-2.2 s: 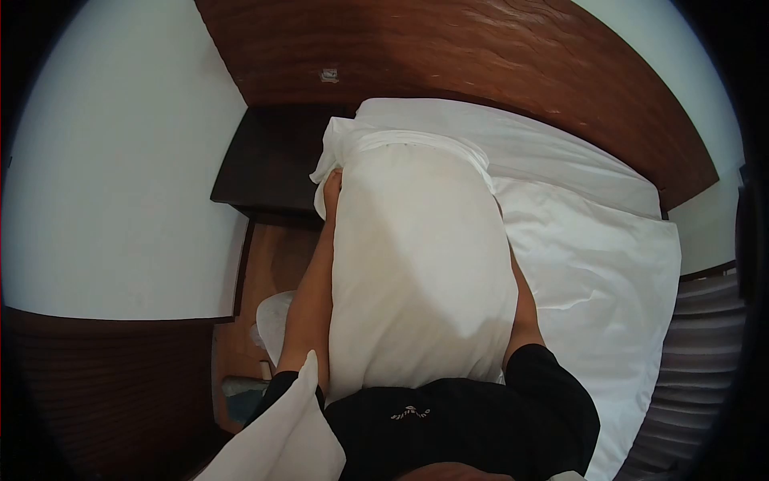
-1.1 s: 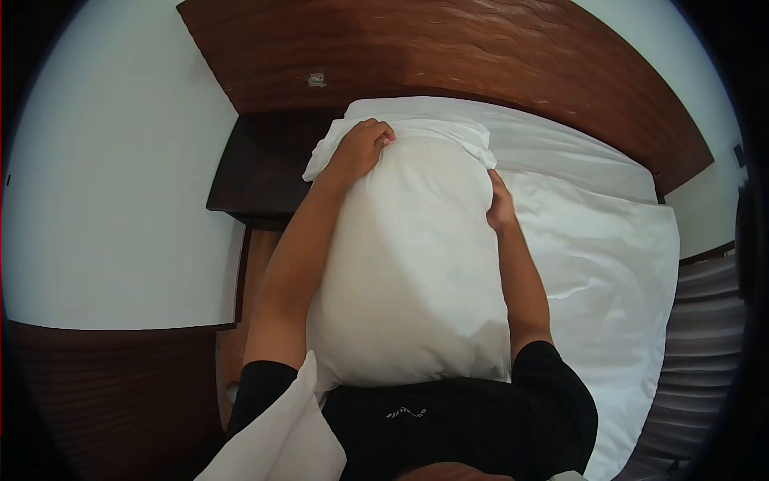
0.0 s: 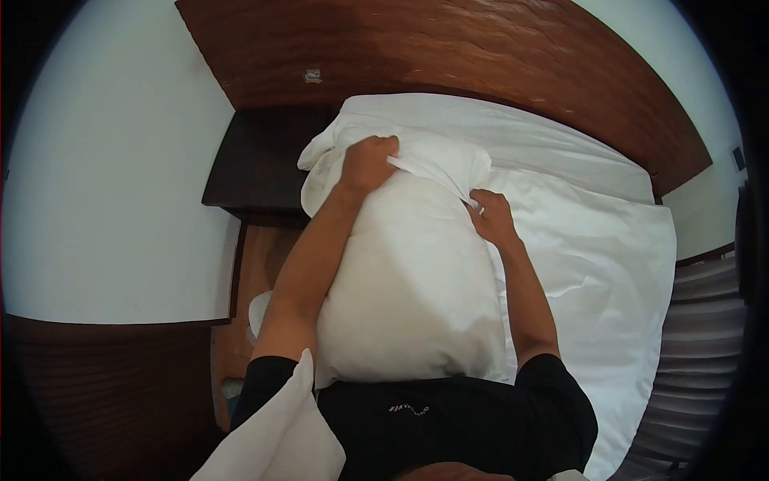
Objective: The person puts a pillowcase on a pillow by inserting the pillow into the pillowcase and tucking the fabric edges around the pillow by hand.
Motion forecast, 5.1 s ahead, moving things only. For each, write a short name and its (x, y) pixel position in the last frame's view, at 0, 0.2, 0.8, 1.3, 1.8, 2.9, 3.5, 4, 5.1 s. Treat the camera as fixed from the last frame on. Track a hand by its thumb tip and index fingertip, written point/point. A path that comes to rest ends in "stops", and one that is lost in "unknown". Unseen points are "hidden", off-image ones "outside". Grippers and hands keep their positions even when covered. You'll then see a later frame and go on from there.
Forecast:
off-white pillow: (411, 253) (408, 250) (393, 251) (386, 251) (382, 266) (384, 255) (387, 254) (392, 250) (395, 249)
white pillowcase: (418, 153) (411, 149) (380, 135) (359, 137) (373, 146) (401, 132) (348, 119) (355, 135) (378, 142)
left hand: (391, 160)/(391, 153) (340, 152)/(340, 146) (357, 150)/(351, 145) (349, 164)/(344, 156) (337, 168)/(333, 165) (335, 159)/(338, 163) (343, 159)/(342, 159) (343, 167)/(334, 169) (344, 191)/(338, 174)
right hand: (464, 205)/(470, 200) (461, 199)/(467, 195) (399, 161)/(409, 149) (371, 161)/(374, 148) (342, 205)/(353, 182) (347, 163)/(338, 141) (355, 134)/(350, 129) (390, 161)/(399, 142) (448, 180)/(451, 168)

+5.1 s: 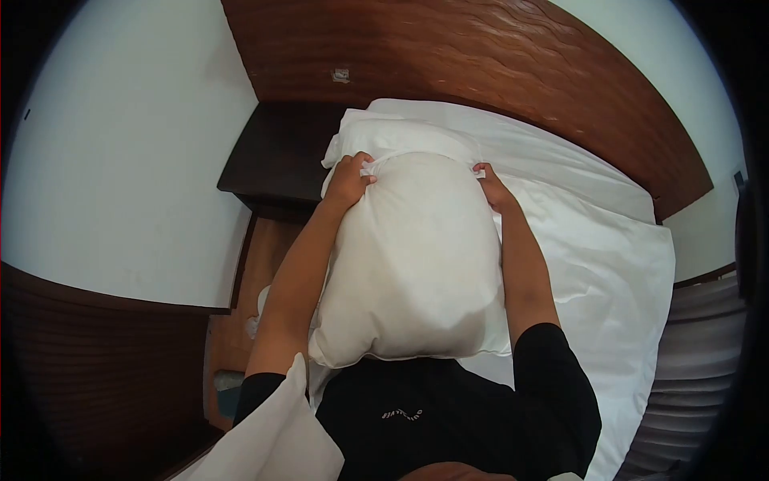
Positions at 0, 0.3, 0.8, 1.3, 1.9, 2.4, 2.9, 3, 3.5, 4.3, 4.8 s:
off-white pillow: (416, 240) (421, 236) (422, 242) (416, 233) (415, 241) (414, 246) (412, 246) (413, 245) (415, 251) (418, 252) (421, 255)
white pillowcase: (408, 137) (418, 125) (393, 111) (400, 98) (396, 99) (401, 114) (396, 116) (397, 115) (394, 117) (410, 125) (421, 143)
left hand: (373, 179)/(369, 162) (375, 153)/(371, 141) (435, 138)/(434, 132) (420, 126)/(413, 123) (430, 125)/(422, 133) (423, 144)/(419, 144) (421, 153)/(418, 149) (421, 149)/(418, 145) (428, 152)/(424, 147) (428, 163)/(422, 155) (424, 184)/(419, 171)
right hand: (469, 179)/(471, 169) (470, 159)/(469, 151) (451, 150)/(454, 143) (444, 136)/(443, 118) (432, 141)/(444, 128) (430, 153)/(440, 143) (424, 160)/(436, 150) (431, 153)/(440, 144) (431, 159)/(437, 150) (444, 181)/(443, 167) (462, 193)/(464, 181)

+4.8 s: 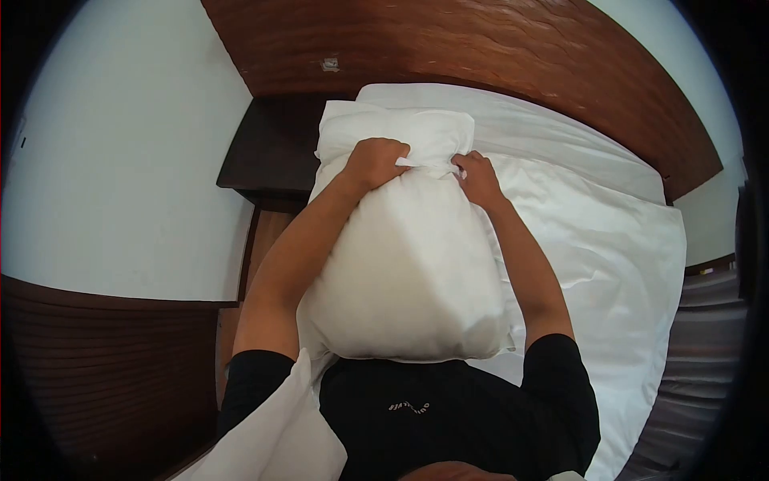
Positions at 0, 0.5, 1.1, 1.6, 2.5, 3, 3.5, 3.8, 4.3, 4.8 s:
off-white pillow: (408, 243) (404, 239) (394, 242) (387, 243) (390, 243) (388, 239) (396, 238) (407, 237) stops
white pillowcase: (402, 127) (398, 125) (381, 122) (377, 130) (362, 115) (369, 120) (363, 114) (378, 109) (368, 105) (366, 106)
left hand: (406, 170)/(400, 156) (391, 158)/(391, 151) (379, 160)/(375, 157) (349, 169)/(352, 166) (380, 153)/(382, 148) (351, 161)/(352, 154) (370, 152)/(368, 144) (376, 148)/(377, 135) (379, 149)/(377, 142) (386, 157)/(375, 138)
right hand: (451, 176)/(452, 164) (413, 168)/(418, 154) (387, 163)/(385, 148) (393, 177)/(388, 167) (386, 164)/(393, 148) (388, 168)/(386, 153) (405, 153)/(412, 138) (422, 154)/(429, 142) (381, 144)/(394, 128) (387, 157)/(380, 133)

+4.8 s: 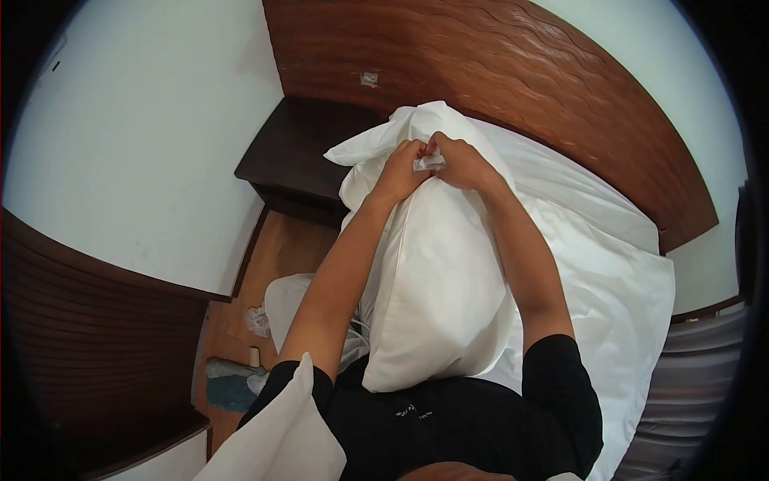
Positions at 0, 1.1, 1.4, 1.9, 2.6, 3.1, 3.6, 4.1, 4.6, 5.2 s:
off-white pillow: (439, 255) (450, 257) (455, 252) (445, 251) (440, 243) (430, 237) (412, 235) (407, 245) (413, 248) (417, 245)
white pillowcase: (424, 124) (430, 126) (432, 126) (429, 123) (426, 117) (407, 118) (405, 131) (423, 139) (425, 153) (422, 148)
left hand: (433, 174)/(426, 155) (448, 166)/(438, 167) (453, 171)/(442, 170) (421, 181)/(421, 167) (423, 163)/(417, 158) (392, 173)/(393, 160) (374, 177)/(356, 175) (368, 177)/(364, 169) (393, 188)/(374, 184) (393, 175)/(393, 166)
right hand: (436, 174)/(433, 150) (460, 167)/(468, 133) (465, 152)/(472, 133) (434, 178)/(441, 158) (438, 165)/(438, 151) (429, 163)/(427, 150) (447, 180)/(444, 170) (439, 183)/(441, 170) (481, 202)/(480, 189) (467, 200)/(471, 187)

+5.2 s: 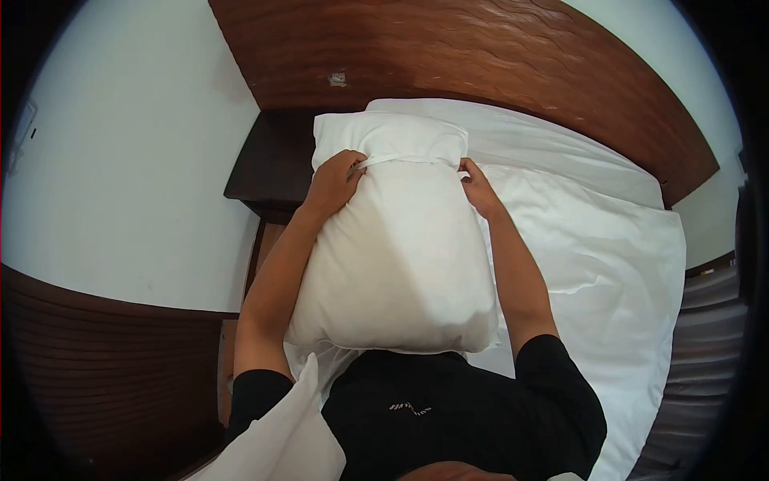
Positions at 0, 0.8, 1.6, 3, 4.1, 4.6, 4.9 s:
off-white pillow: (402, 236) (395, 237) (385, 238) (363, 251) (351, 197) (371, 227) (371, 219)
white pillowcase: (392, 137) (391, 122) (369, 124) (351, 120) outside (385, 105) (364, 96)
left hand: (364, 169)/(363, 160) (387, 162)/(388, 147) (360, 163)/(362, 153) (369, 170)/(360, 161) (273, 38)/(292, 52) (336, 143)/(347, 149) (347, 149)/(335, 145)
right hand: (449, 181)/(452, 168) (420, 163)/(428, 137) (408, 166)/(409, 147) (397, 162)/(386, 151) (351, 24)/(338, 9) (358, 140)/(352, 133) (361, 136)/(364, 123)

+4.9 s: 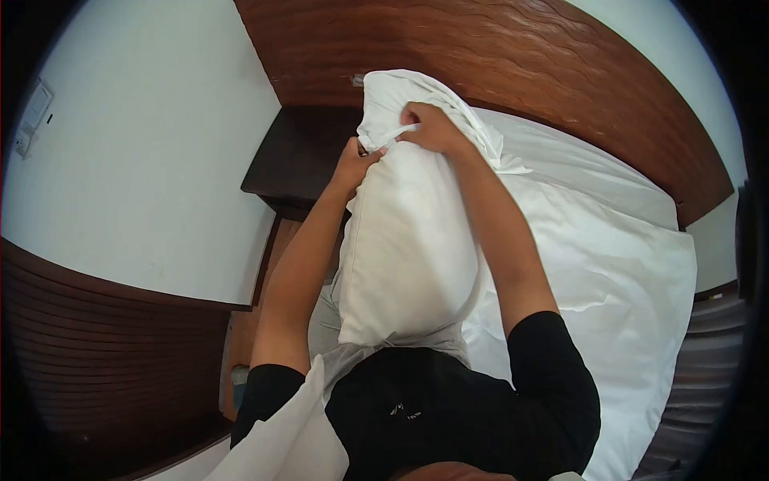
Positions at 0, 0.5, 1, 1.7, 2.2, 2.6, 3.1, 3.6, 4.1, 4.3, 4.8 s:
off-white pillow: (407, 225) (417, 217) (427, 230) (440, 223) (454, 220) (456, 220) (459, 221) (452, 227) (442, 225) (436, 226) (429, 218)
white pillowcase: (408, 96) (414, 106) (430, 114) (439, 118) (460, 109) (460, 121) (464, 123) (465, 140) (460, 141) (453, 143) (450, 131)
left hand: (387, 150)/(373, 144) (377, 148)/(373, 140) (383, 166)/(370, 169) (367, 166)/(361, 167) (394, 139)/(399, 125) (427, 151)/(434, 142) (426, 152)/(415, 153) (421, 176)/(412, 168) (371, 161)/(374, 154) (359, 175)/(361, 166) (380, 158)/(378, 154)
right hand: (403, 137)/(407, 125) (445, 129)/(450, 132) (441, 151)/(457, 148) (508, 165)/(502, 152) (507, 160)/(500, 147) (500, 166)/(499, 160) (504, 200)/(495, 180) (493, 199)/(504, 198) (498, 201)/(501, 200) (495, 203)/(499, 204) (502, 205)/(502, 207)

